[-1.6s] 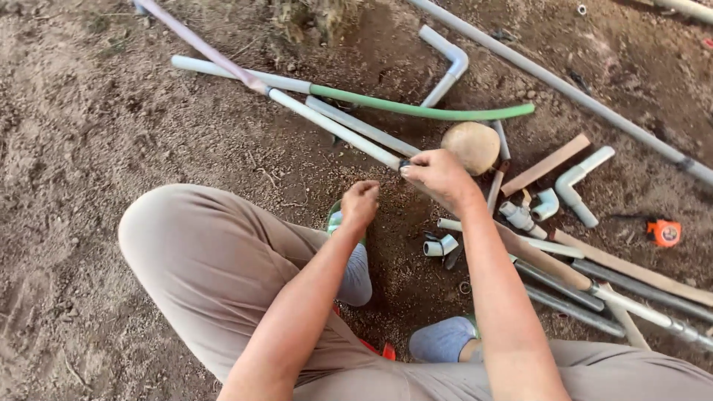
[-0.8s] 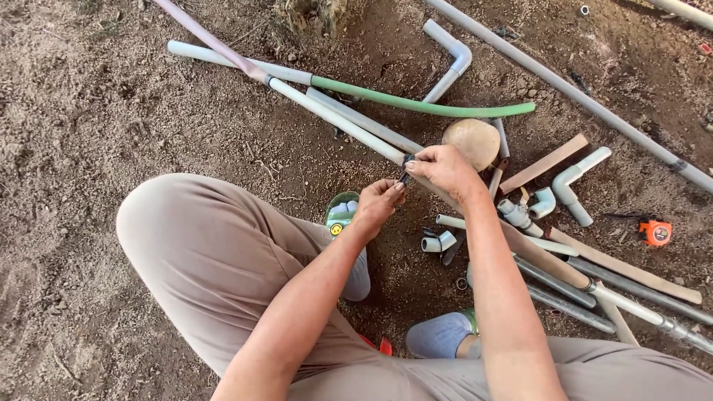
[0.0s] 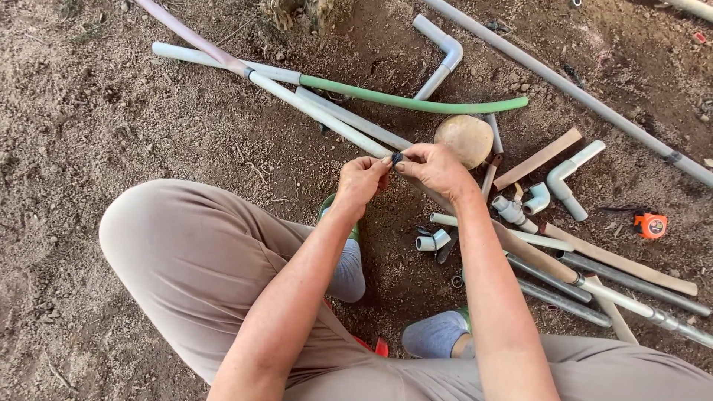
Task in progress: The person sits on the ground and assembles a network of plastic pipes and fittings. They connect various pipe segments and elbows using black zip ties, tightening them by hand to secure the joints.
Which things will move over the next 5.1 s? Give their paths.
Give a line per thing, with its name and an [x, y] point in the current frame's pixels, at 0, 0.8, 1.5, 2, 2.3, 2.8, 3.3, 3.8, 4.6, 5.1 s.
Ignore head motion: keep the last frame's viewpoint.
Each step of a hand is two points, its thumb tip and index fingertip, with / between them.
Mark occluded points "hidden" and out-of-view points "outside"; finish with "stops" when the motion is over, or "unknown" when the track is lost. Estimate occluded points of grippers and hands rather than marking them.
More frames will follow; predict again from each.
long joined pipe and hose assembly: [577, 278] [567, 281] [568, 282] [569, 281] [569, 281] [568, 279] [565, 283] [557, 284] stops
left hand: [390, 159]/[389, 172] [370, 168]/[371, 174] [380, 176]/[379, 173] [374, 197]/[378, 173] [384, 205]/[377, 181] [382, 175]/[381, 174] [388, 167]/[388, 165] [355, 160]/[353, 165] [384, 168]/[377, 176] [379, 163]/[376, 174]
right hand: [392, 168]/[395, 156] [388, 178]/[389, 169] [390, 178]/[391, 166] [391, 179]/[392, 167] [390, 179]/[392, 166] [390, 179]/[393, 165] [385, 184]/[391, 177] [379, 177]/[385, 181] [390, 181]/[392, 188] [381, 171]/[386, 178]

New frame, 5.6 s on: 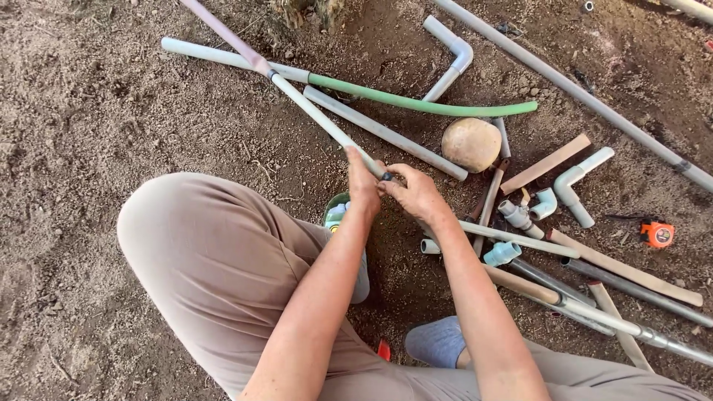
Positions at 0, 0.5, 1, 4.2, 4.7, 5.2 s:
long joined pipe and hose assembly: [559, 300] [581, 300] [542, 232] [572, 214] stops
black rubber tie strip: [387, 176] [396, 174] [406, 130] hidden hidden hidden
small black rubber strip: hidden [332, 141] [344, 166] hidden hidden hidden
left hand: [345, 146]/[374, 159] [326, 131]/[329, 137] [332, 154]/[336, 156] unknown
right hand: [380, 180]/[385, 167] [388, 182]/[391, 172] [432, 159]/[431, 147] unknown

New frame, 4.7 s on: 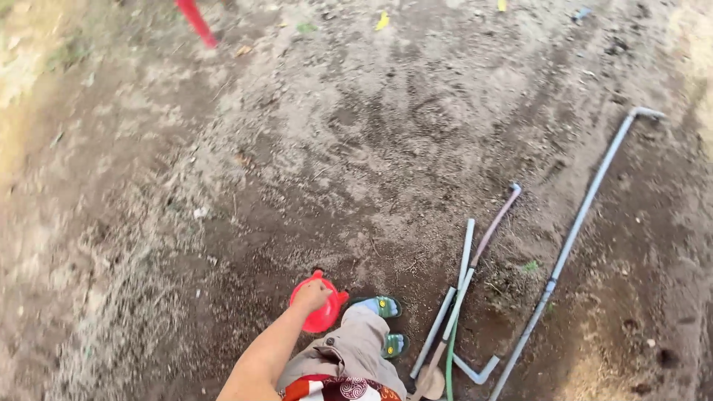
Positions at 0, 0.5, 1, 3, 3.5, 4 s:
left hand: [333, 292]/[327, 295] [392, 263]/[386, 263] [390, 319]/[382, 311] [399, 344]/[402, 346] [376, 345]/[388, 350] [385, 398]/outside

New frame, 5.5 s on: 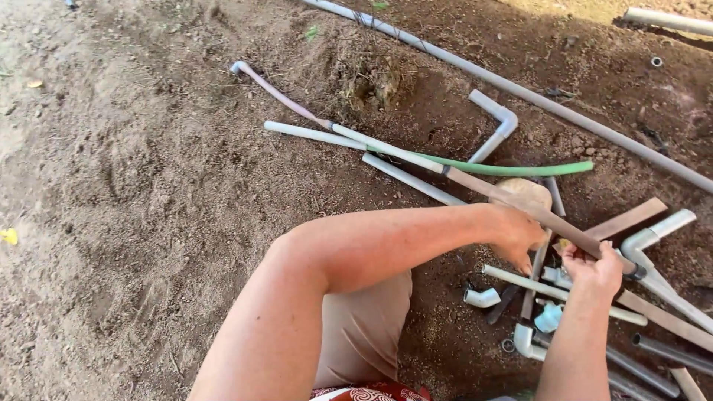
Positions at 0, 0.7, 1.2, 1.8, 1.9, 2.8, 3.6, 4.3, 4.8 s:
long joined pipe and hose assembly: [633, 268] [682, 302] [712, 316] [698, 313] [675, 317] [631, 315] [615, 310] [519, 244] [515, 247]
black rubber tie strip: [444, 170] hidden hidden hidden hidden hidden hidden hidden [334, 168]
left hand: [529, 277]/[523, 256] [527, 217]/[528, 194] [488, 228]/[517, 183] [507, 212]/[506, 184] [490, 218]/[489, 195] [437, 221]/[441, 205] [440, 223]/[451, 196] [477, 243]/[483, 212] [480, 247]/[486, 220]
right hand: [606, 245]/[598, 241] [651, 265]/[642, 259] [636, 252]/[624, 256] [691, 270]/[651, 267] [692, 289]/[658, 286] [702, 326]/[682, 333] [681, 319]/[662, 321] [577, 248]/[560, 258] [565, 245]/[543, 251]

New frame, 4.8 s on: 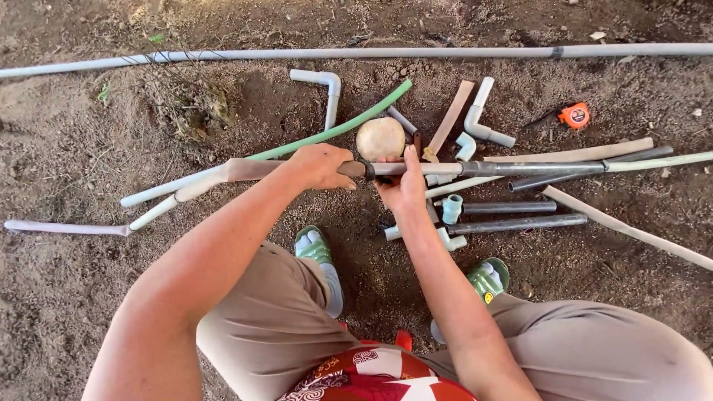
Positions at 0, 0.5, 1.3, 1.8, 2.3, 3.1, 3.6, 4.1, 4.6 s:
long joined pipe and hose assembly: [369, 169] [363, 169] [366, 167] [362, 166] [360, 169] stops
short black rubber scrap: hidden hidden hidden hidden hidden [353, 215] [361, 186] [356, 183] [362, 223]
left hand: [355, 188]/[349, 166] [346, 179]/[346, 166] [350, 185]/[342, 171] [347, 188]/[337, 171] [347, 188]/[336, 169] [340, 186]/[337, 167] [337, 183]/[342, 165] stops
right hand: [409, 147]/[400, 161] [341, 183]/[343, 198] [380, 168]/[383, 167] [383, 171]/[378, 170] [375, 228]/[385, 221] [349, 213]/[347, 210] [362, 180]/[362, 174] [354, 181]/[357, 180] [387, 201]/[388, 205]

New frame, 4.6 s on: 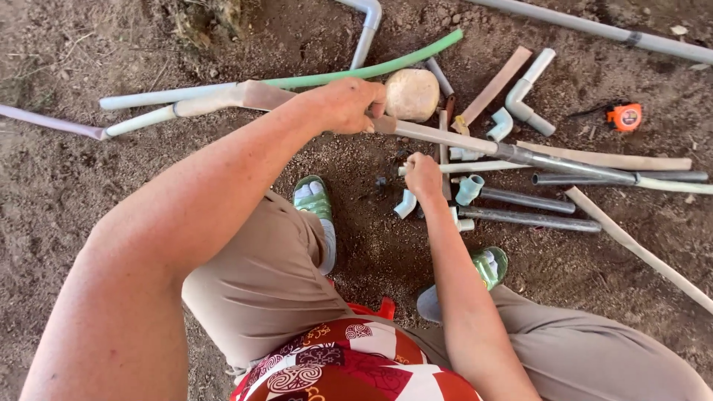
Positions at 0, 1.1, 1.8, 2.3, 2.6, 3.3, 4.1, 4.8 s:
long joined pipe and hose assembly: [396, 126] [390, 129] [378, 130] [388, 130] [388, 134] [388, 134] [383, 132] [389, 132]
wide black rubber strip: hidden [389, 110] [386, 135] [409, 128] [404, 128] [414, 105] [387, 124] [381, 118]
left hand: [369, 133]/[371, 117] [385, 90]/[375, 113] [379, 116]/[376, 113] [363, 139]/[369, 118] [365, 144]/[372, 125] [372, 141]/[374, 125] [384, 119]/[382, 105] [379, 118]/[373, 115]
right hand: [406, 164]/[406, 168] [393, 122]/[387, 100] [392, 115]/[400, 92] [416, 105]/[415, 96] [425, 102]/[423, 91] [410, 111]/[413, 110] [382, 124]/[387, 129] [391, 139]/[387, 115]

